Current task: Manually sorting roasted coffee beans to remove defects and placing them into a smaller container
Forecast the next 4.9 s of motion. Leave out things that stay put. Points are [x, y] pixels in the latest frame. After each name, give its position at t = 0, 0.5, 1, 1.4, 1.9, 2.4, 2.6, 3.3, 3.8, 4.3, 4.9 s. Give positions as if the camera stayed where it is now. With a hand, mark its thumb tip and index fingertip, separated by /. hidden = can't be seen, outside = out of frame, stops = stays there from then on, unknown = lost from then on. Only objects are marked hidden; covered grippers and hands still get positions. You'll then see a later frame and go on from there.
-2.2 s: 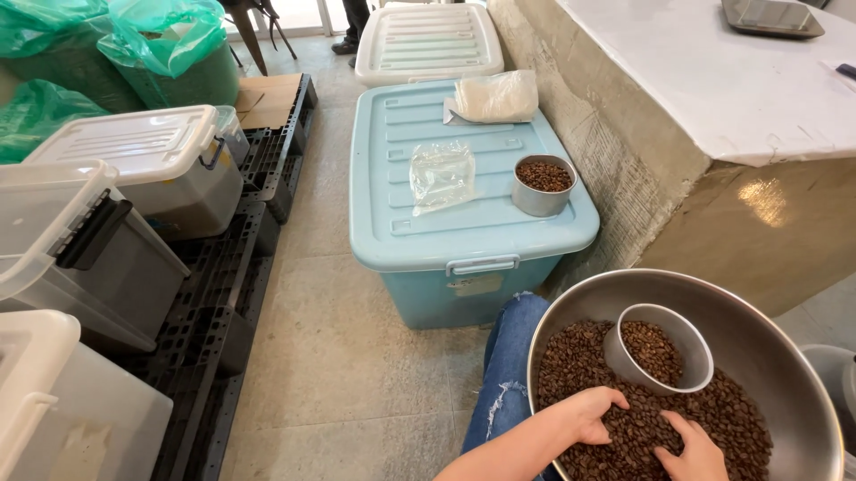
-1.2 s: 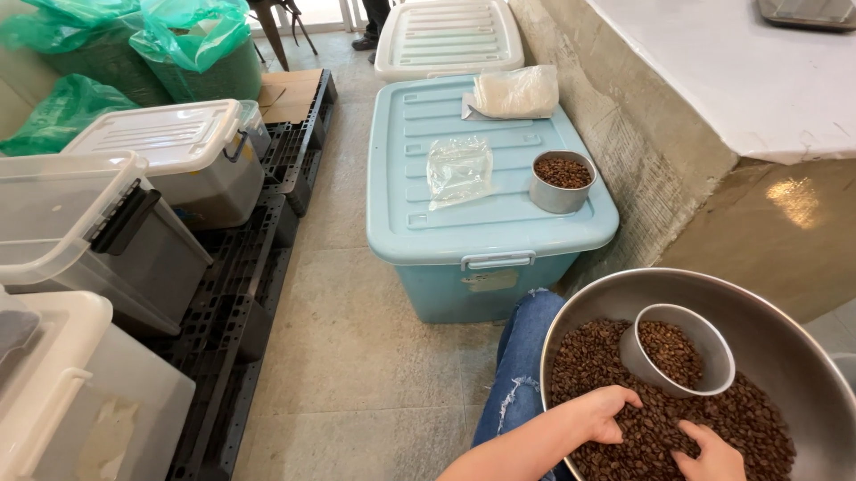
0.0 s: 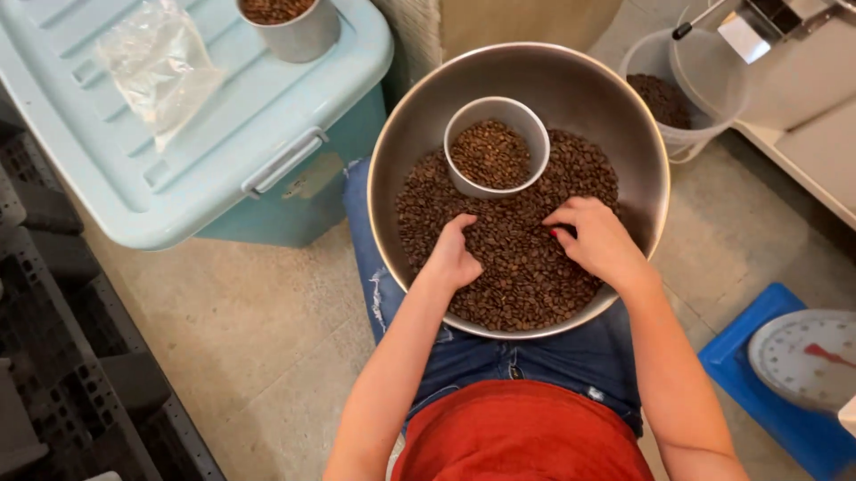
right hand: [557, 229]/[545, 224] [506, 232]/[497, 229] [528, 222]/[527, 223] [550, 234]/[526, 230] [519, 271]/[513, 270] [502, 275]/[496, 273] [503, 274]/[499, 274] [499, 267]/[485, 265] [544, 244]/[533, 252] [554, 238]/[536, 237] [539, 251]/[527, 250]

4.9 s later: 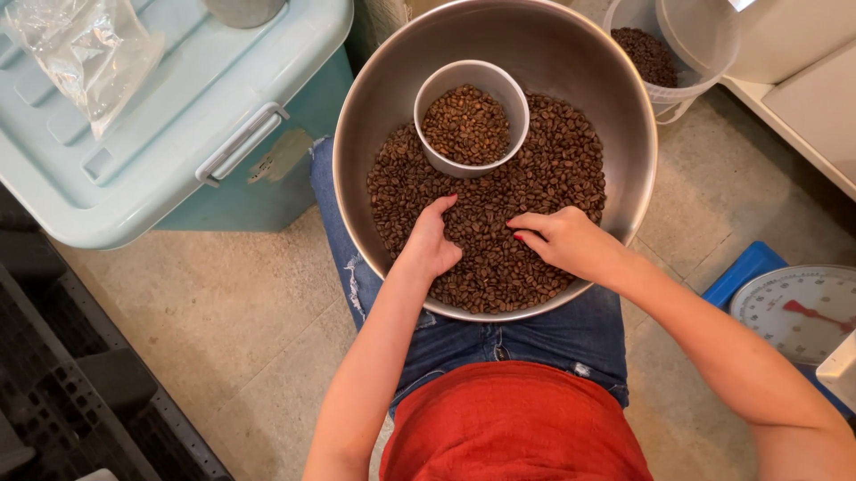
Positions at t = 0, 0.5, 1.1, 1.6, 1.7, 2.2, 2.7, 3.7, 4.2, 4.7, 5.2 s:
right hand: [522, 227]/[510, 226] [529, 199]/[528, 206] [529, 265]/[517, 267] [521, 254]/[518, 261] [520, 241]/[519, 250] [511, 253]/[497, 254] [503, 238]/[487, 230] [491, 245]/[475, 247] [486, 247]/[469, 239] [466, 125]/[458, 124] [524, 164]/[512, 164]

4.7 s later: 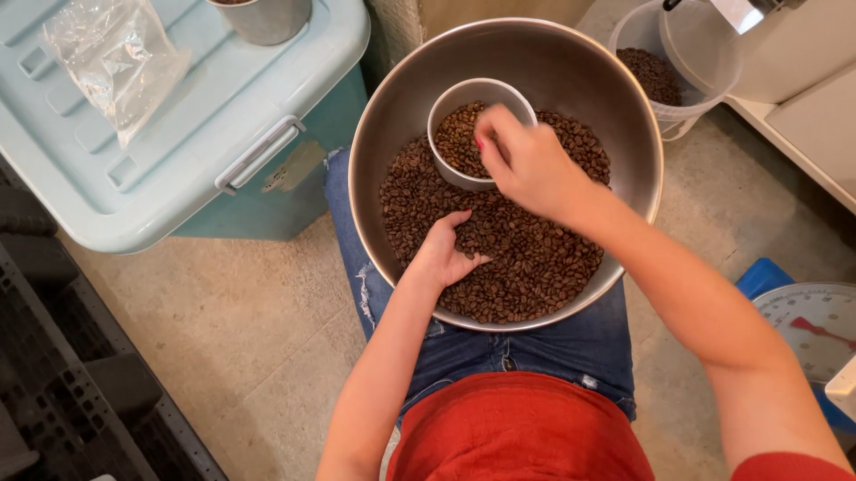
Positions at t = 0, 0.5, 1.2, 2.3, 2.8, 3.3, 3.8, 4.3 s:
right hand: [480, 141]/[472, 139] [535, 179]/[523, 178] [525, 235]/[512, 234] [499, 249]/[501, 251] [567, 162]/[546, 164] [535, 191]/[512, 194] [525, 226]/[512, 219] [522, 226]/[514, 224]

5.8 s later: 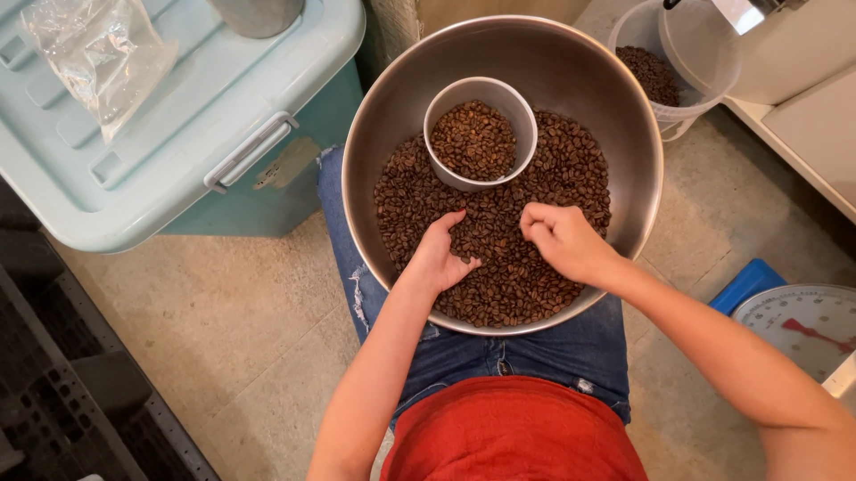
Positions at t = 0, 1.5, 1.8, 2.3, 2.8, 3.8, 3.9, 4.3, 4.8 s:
right hand: [537, 224]/[524, 240] [494, 245]/[483, 240] [488, 244]/[479, 242] [493, 238]/[496, 247] [520, 224]/[499, 230] [556, 214]/[539, 214] [548, 218]/[532, 218] [552, 215]/[540, 209] [491, 262]/[476, 249]

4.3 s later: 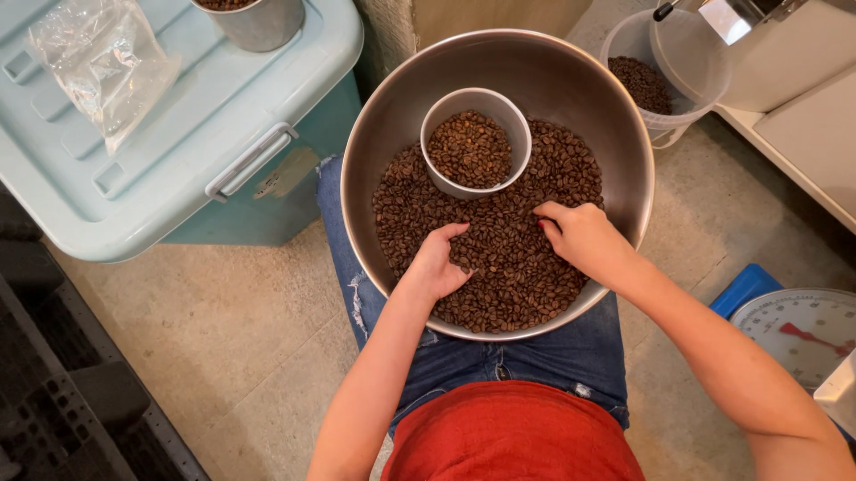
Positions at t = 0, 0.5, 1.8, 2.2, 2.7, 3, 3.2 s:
right hand: [547, 221]/[535, 215] [488, 268]/[473, 255] [564, 192]/[556, 206] [544, 213]/[526, 216] [507, 222]/[497, 220] [507, 221]/[499, 219] [506, 231]/[495, 228]

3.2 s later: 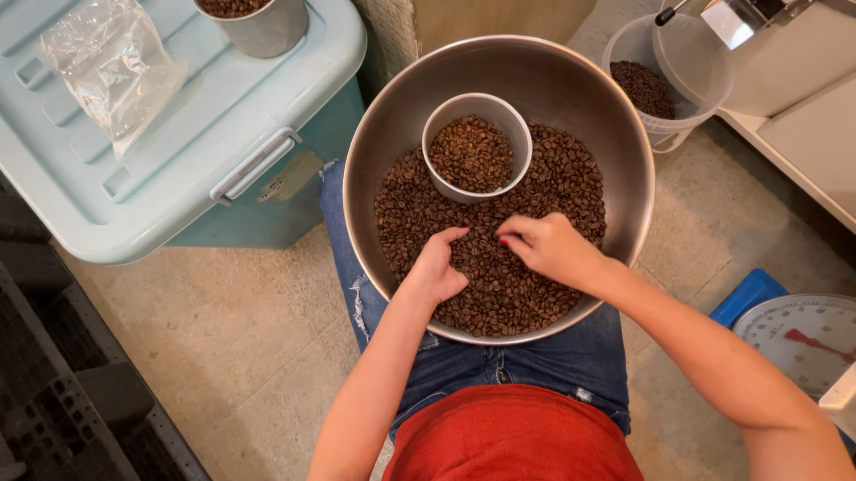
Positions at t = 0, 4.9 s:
right hand: [507, 237]/[496, 233] [389, 132]/[382, 119]

